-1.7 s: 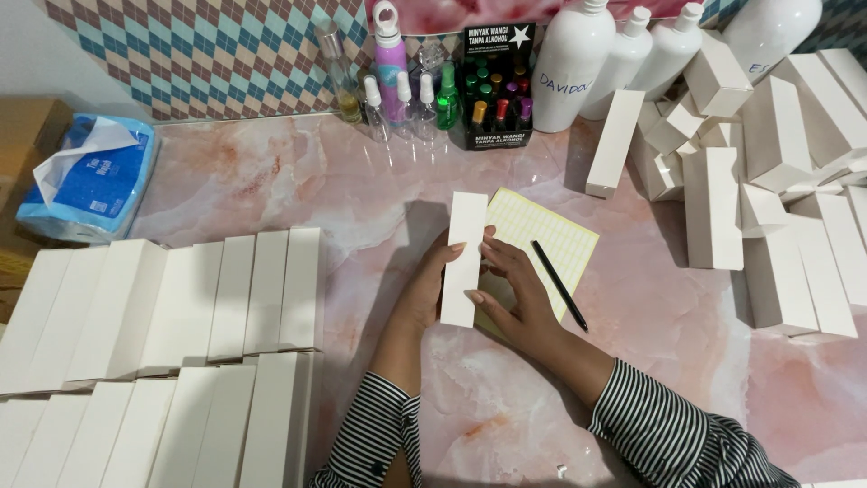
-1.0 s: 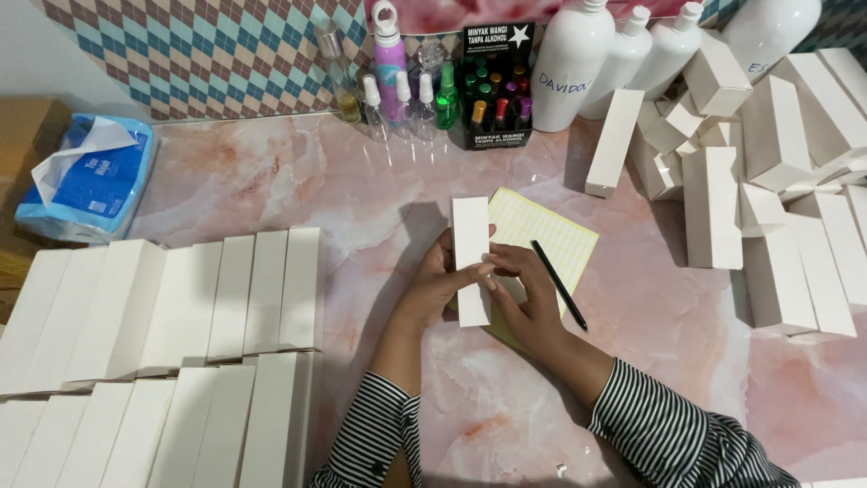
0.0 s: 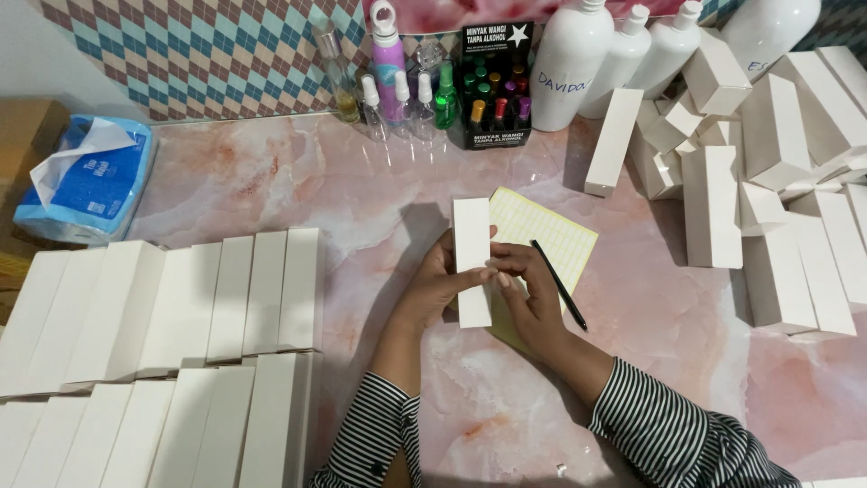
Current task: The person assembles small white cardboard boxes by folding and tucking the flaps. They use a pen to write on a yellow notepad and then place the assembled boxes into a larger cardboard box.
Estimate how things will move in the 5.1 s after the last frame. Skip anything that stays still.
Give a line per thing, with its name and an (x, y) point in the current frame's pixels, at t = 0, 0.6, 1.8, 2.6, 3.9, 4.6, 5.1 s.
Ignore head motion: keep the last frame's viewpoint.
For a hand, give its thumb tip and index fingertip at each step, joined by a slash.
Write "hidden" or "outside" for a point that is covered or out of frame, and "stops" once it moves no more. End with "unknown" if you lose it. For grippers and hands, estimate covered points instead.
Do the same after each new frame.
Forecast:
small white cardboard box: (473, 262) (474, 262) (470, 255) (478, 251) (496, 281) (476, 247) (500, 276)
left hand: (495, 274)/(482, 236) (499, 278)/(480, 238) (457, 224)/(466, 213) (479, 261)/(476, 227) (502, 316)/(506, 252) (462, 224)/(484, 228) (485, 260)/(509, 266)
right hand: (502, 273)/(495, 266) (501, 270)/(499, 270) (477, 286)/(486, 276) (482, 282)/(491, 276) (515, 264)/(560, 210) (466, 302)/(466, 257) (526, 249)/(542, 226)

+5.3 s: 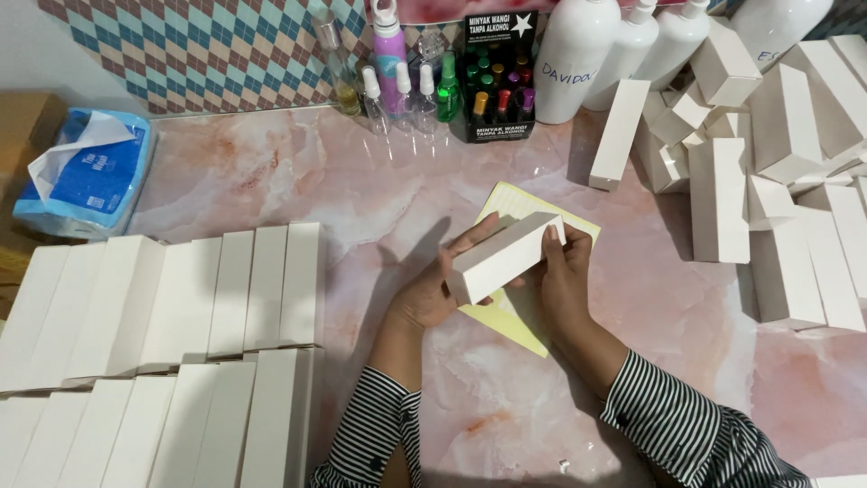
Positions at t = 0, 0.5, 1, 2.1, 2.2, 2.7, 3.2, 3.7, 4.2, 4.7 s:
small white cardboard box: (505, 256) (509, 231) (515, 248) (519, 253) (522, 254) (463, 243) (485, 262) (483, 258) (472, 257) (453, 251)
left hand: (436, 250)/(500, 218) (425, 222)/(465, 226) (481, 266)/(502, 243) (495, 273)/(503, 251) (494, 274)/(504, 253) (454, 223)/(484, 226) (486, 266)/(494, 241) (468, 231)/(495, 238) (468, 230)/(487, 232) (437, 215)/(476, 226)
right hand: (554, 233)/(558, 231) (529, 248)/(587, 207) (544, 241)/(567, 196) (527, 259)/(590, 208) (526, 258)/(593, 209) (485, 294)/(472, 249) (490, 286)/(486, 243) (481, 282)/(486, 229) (464, 302)/(457, 258) (479, 289)/(475, 247)

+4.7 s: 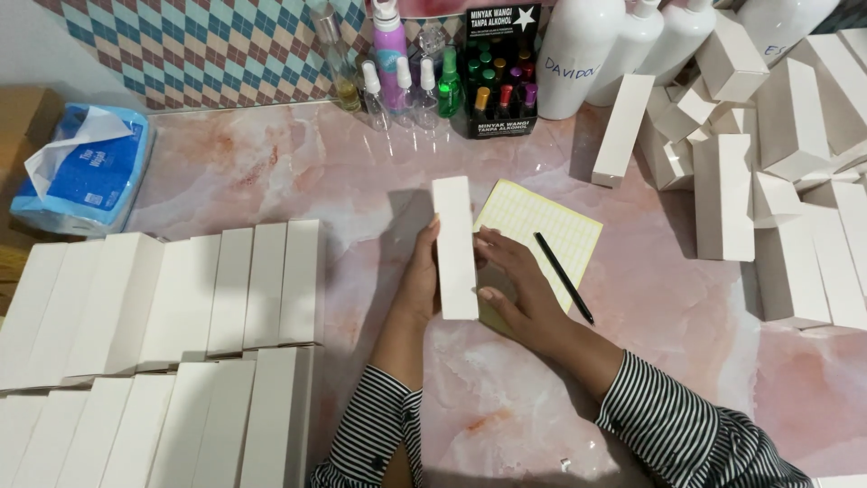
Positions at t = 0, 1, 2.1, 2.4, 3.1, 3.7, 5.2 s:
small white cardboard box: (455, 248) (424, 236) (429, 236) (429, 236) (432, 237) stops
black pen: (564, 278) (533, 256) (540, 241) (564, 218) (561, 266) (576, 266) (609, 333)
yellow sheet of white labels: (531, 258) (512, 264) (515, 265) (525, 261) stops
left hand: (439, 211)/(478, 223) (390, 213)/(430, 196) (399, 212)/(437, 197) (400, 212)/(438, 198) (403, 212)/(443, 198) stops
right hand: (481, 287)/(477, 244) (521, 267)/(535, 236) (555, 217)/(514, 226) (539, 217)/(530, 217) (506, 272)/(530, 275) (520, 257)/(541, 267) (550, 322)/(572, 331)

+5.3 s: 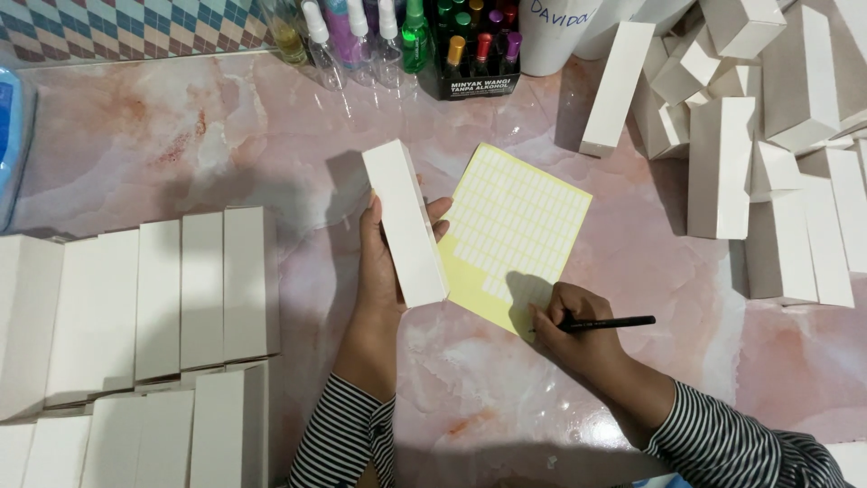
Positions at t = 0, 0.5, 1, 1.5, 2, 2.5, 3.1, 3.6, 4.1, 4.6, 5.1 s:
black pen: (596, 324) (597, 323) (599, 325) (598, 324) (599, 324) (577, 258) (556, 268) stops
right hand: (532, 309)/(557, 320) (536, 311)/(555, 320) (539, 307)/(558, 318) (543, 305)/(559, 317) (539, 302)/(558, 315) (556, 275)/(578, 254) (553, 312)/(543, 307) (540, 322)/(531, 318) (544, 321)/(536, 319) (542, 321)/(538, 312) (529, 329)/(534, 318)

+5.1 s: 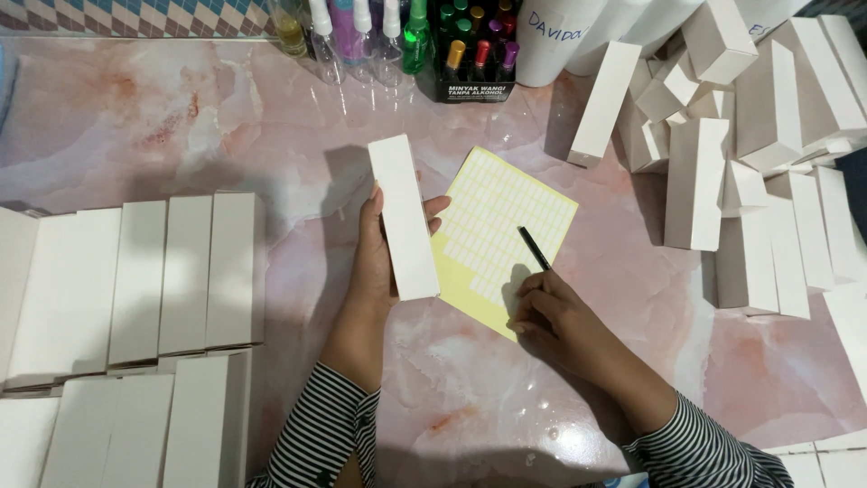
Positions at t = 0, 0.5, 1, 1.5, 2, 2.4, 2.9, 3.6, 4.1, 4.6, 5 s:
small white cardboard box: (404, 217) (422, 223) (479, 242) (488, 267) (493, 274) (495, 275) (494, 272) (449, 241) (451, 244) (513, 193) (469, 237)
small white label sticker: hidden (518, 324) (545, 276) (507, 277) (519, 286) (520, 288) (515, 280) hidden hidden hidden (485, 243)
left hand: (376, 189)/(414, 173) (432, 201)/(404, 173) (500, 290)/(461, 209) (506, 285)/(491, 224) (498, 286)/(491, 236) (498, 286)/(495, 230) (498, 284)/(490, 231) (452, 242)/(432, 189) (442, 194)/(452, 178) (450, 208)/(466, 192) (421, 197)/(429, 178)
right hand: (515, 329)/(520, 319) (521, 313)/(528, 314) (561, 271)/(560, 280) (521, 271)/(524, 271) (530, 277)/(537, 276) (523, 280)/(532, 279) (520, 271)/(523, 243) (490, 213)/(479, 195) (460, 222)/(456, 173) (561, 167)/(586, 138) (449, 255)/(474, 198)

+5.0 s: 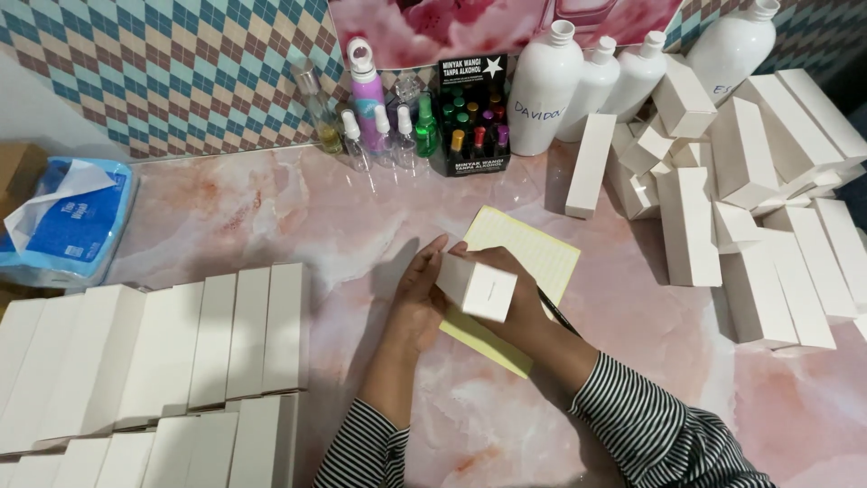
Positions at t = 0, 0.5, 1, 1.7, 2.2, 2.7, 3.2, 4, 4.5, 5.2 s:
small white cardboard box: (477, 286) (468, 273) (482, 258) (481, 268) (448, 265) (466, 281) (473, 264) (434, 273) (459, 315) (409, 393)
left hand: (435, 255)/(442, 238) (474, 294)/(463, 244) (499, 306)/(475, 244) (467, 279)/(449, 242) (440, 251)/(450, 231) (456, 269)/(459, 232) (446, 263)/(457, 245) (419, 247)/(396, 231) (453, 297)/(441, 266) (411, 476)/(372, 411)
right hand: (458, 301)/(473, 252) (485, 258)/(467, 253) (526, 248)/(511, 225) (478, 295)/(496, 269) (447, 306)/(433, 297) (460, 274)/(463, 243) (480, 301)/(494, 228) (450, 339)/(456, 283) (479, 346)/(483, 308) (440, 442)/(428, 391)

